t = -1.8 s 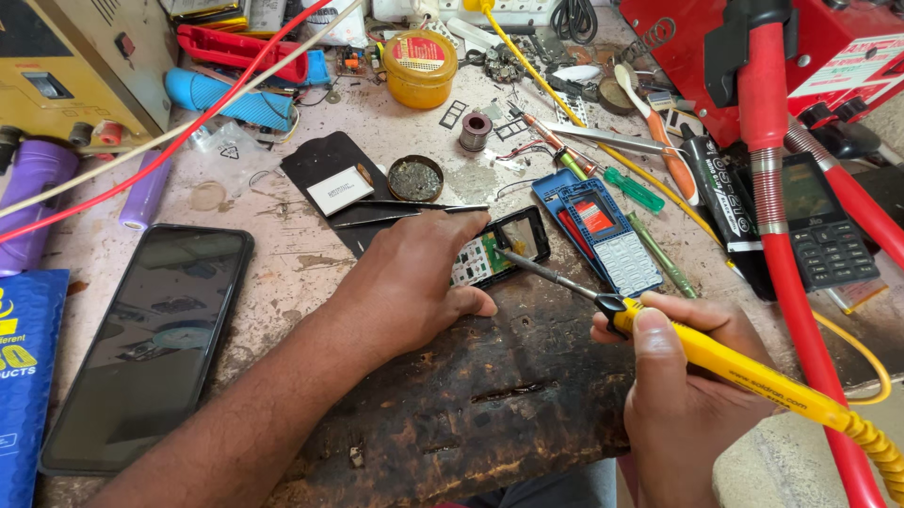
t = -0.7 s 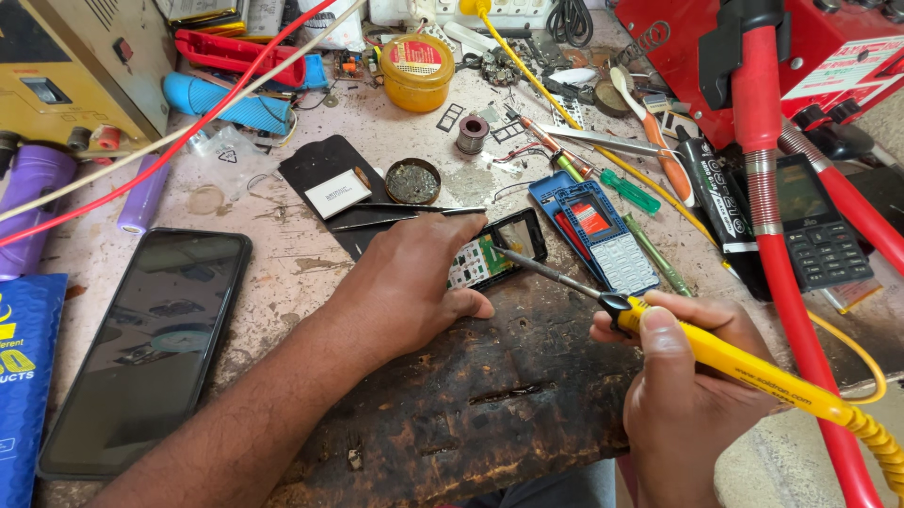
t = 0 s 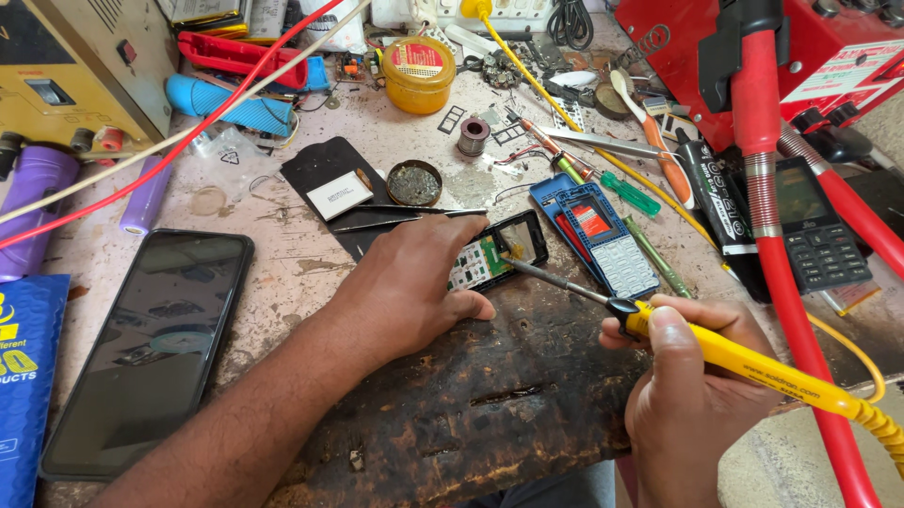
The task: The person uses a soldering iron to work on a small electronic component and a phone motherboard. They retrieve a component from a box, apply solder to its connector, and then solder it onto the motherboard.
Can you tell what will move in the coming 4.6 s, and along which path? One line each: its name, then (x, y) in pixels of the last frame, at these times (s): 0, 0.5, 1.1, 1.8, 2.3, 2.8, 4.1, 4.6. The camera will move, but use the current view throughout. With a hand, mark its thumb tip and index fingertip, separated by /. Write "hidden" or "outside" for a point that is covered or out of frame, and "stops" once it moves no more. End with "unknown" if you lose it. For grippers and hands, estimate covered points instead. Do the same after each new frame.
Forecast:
yellow soldering iron: (699, 344) (695, 343) (696, 341) (691, 334) (694, 335) (695, 339) (723, 316) (823, 27)
right hand: (671, 313)/(666, 311) (662, 313)/(658, 311) (663, 312)/(659, 309) (660, 303)/(658, 299) (665, 302)/(660, 298) (665, 311)/(662, 303) (705, 295)/(710, 279) outside

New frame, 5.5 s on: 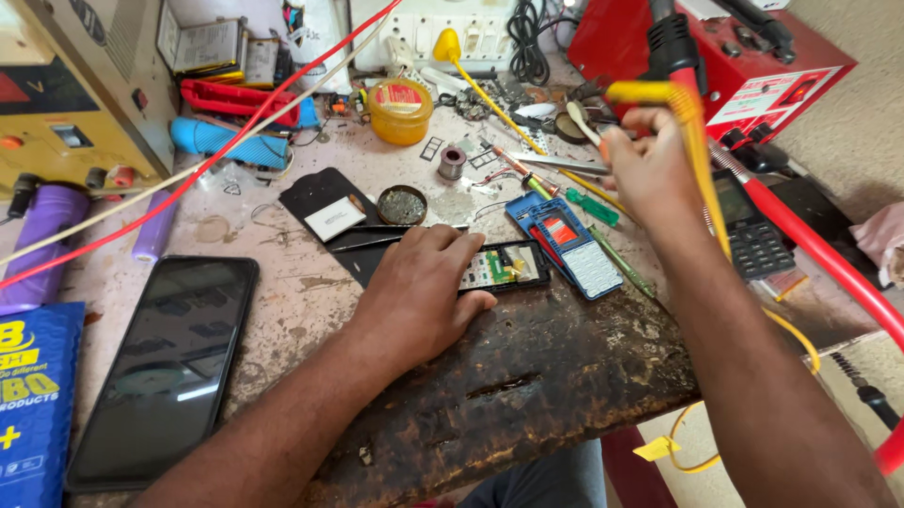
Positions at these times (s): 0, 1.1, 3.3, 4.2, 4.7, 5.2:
black phone body with exposed motherboard: (494, 268) (502, 264) (553, 269) (501, 259) hidden hidden
yellow Universal cardboard box: hidden hidden hidden (321, 306) (365, 339) (349, 355)
left hand: (490, 302)/(476, 237) (486, 294)/(473, 230) (519, 266)/(498, 207) (309, 158)/(377, 199) (309, 247)/(329, 224) (220, 449)/(202, 359)
right hand: (613, 135)/(624, 130) (592, 174)/(585, 174) unknown

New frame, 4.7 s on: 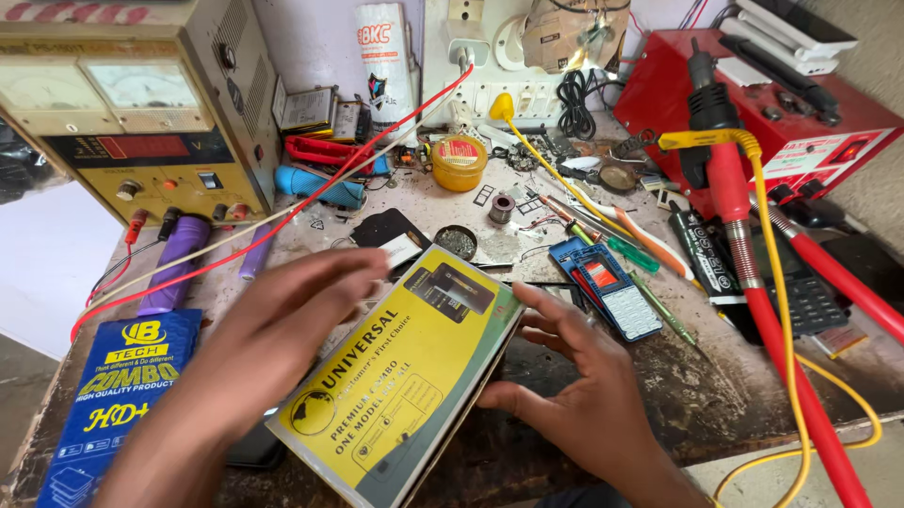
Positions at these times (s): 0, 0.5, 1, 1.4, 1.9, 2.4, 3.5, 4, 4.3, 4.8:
yellow Universal cardboard box: (398, 378) (383, 393) (403, 382) (398, 368) (404, 360) (377, 363) (408, 355) (399, 346) stops
left hand: (356, 294)/(374, 274) (266, 469)/(258, 387) (328, 487)/(266, 338) (284, 337)/(290, 305) (338, 354)/(371, 311) (249, 426)/(261, 387) (286, 315)/(257, 288) (316, 386)/(291, 265) stops
right hand: (483, 402)/(522, 288) (482, 397)/(505, 301) (497, 380)/(515, 300) (493, 377)/(525, 300) (526, 265)/(520, 223) (508, 311)/(529, 289) (551, 331)/(552, 307) (499, 332)/(499, 307) (449, 357)/(435, 305) (494, 274)/(492, 266)

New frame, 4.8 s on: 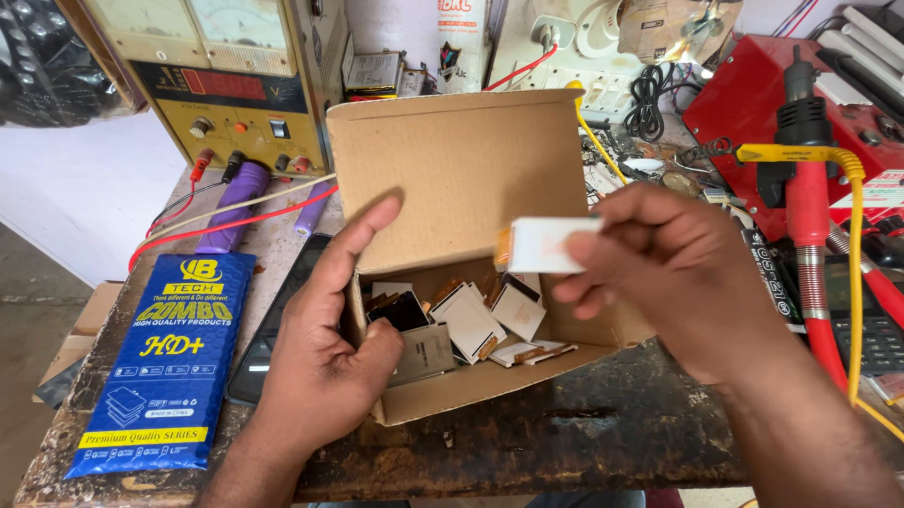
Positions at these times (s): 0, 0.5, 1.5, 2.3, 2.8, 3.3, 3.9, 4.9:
yellow Universal cardboard box: (473, 310) (473, 300) (370, 228) (394, 317) (376, 334) (389, 329) (434, 335) (438, 334)
small white LCD with red stamp: (551, 246) (600, 232) (619, 267) (589, 287) stops
left hand: (380, 329)/(386, 206) (382, 319)/(388, 196) (263, 259)/(212, 126) (277, 320)/(250, 207) (159, 368)/(219, 294) (238, 308)/(165, 226) (355, 393)/(339, 298) (354, 378)/(323, 325)
right hand: (574, 253)/(571, 246) (642, 227)/(642, 206) (636, 246)/(630, 226) (501, 365)/(539, 249) (482, 380)/(506, 287) (485, 376)/(507, 292) (495, 376)/(577, 254) (578, 448)/(625, 251)

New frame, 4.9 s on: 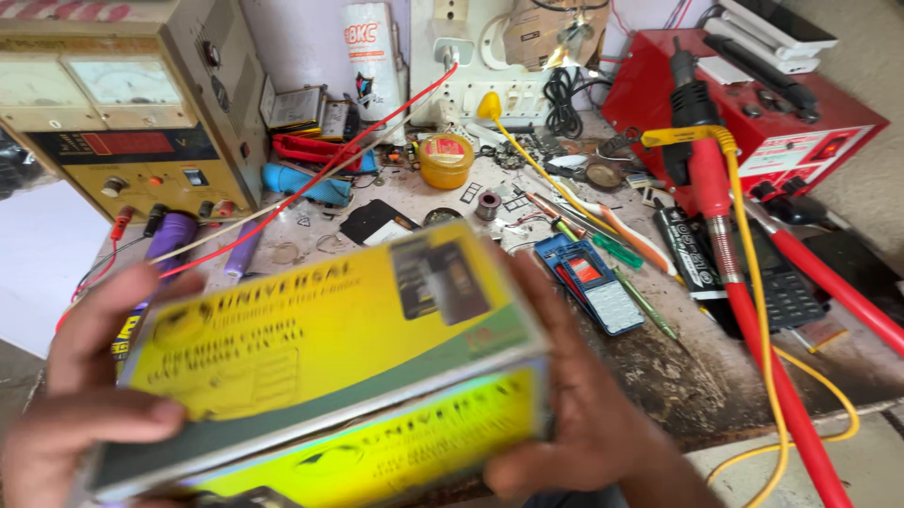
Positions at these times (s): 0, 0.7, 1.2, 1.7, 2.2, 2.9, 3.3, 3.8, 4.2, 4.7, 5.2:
black phone body with exposed motherboard: (523, 289) (523, 289) (523, 289) (523, 289) (523, 289) (523, 269) (488, 262) stops
small white LCD with red stamp: (535, 290) (535, 290) (535, 290) (535, 290) (535, 290) (525, 306) (511, 315) (481, 302) (449, 290) stops
small white LCD with black print: (388, 233) (388, 233) (388, 233) (388, 233) (388, 233) (388, 233) (388, 233) (404, 182) (469, 209) (481, 221) (468, 228)

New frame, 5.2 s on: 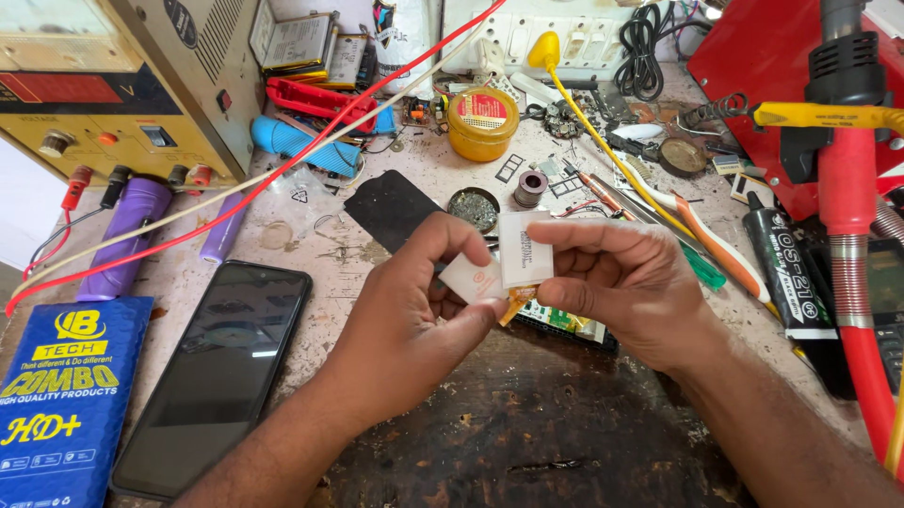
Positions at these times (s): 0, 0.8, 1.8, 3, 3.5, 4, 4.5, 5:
small white LCD with red stamp: (476, 281) (475, 274) (478, 287) hidden hidden hidden (502, 283) (509, 326)
small white LCD with black print: (525, 248) (509, 266) (505, 278) (502, 283) (503, 284) (502, 285) (553, 220) (420, 218)
left hand: (498, 305)/(480, 266) (485, 320)/(506, 238) (473, 332)/(517, 234) (482, 338)/(519, 233) (483, 335)/(518, 234) (480, 338)/(517, 234) (514, 332)/(523, 258) (538, 346)/(541, 301)
right hand: (551, 295)/(537, 234) (543, 306)/(523, 258) (549, 309)/(529, 271) (542, 322)/(524, 279) (540, 323)/(522, 281) (543, 319)/(524, 283) (571, 246)/(559, 215) (482, 178)/(479, 152)

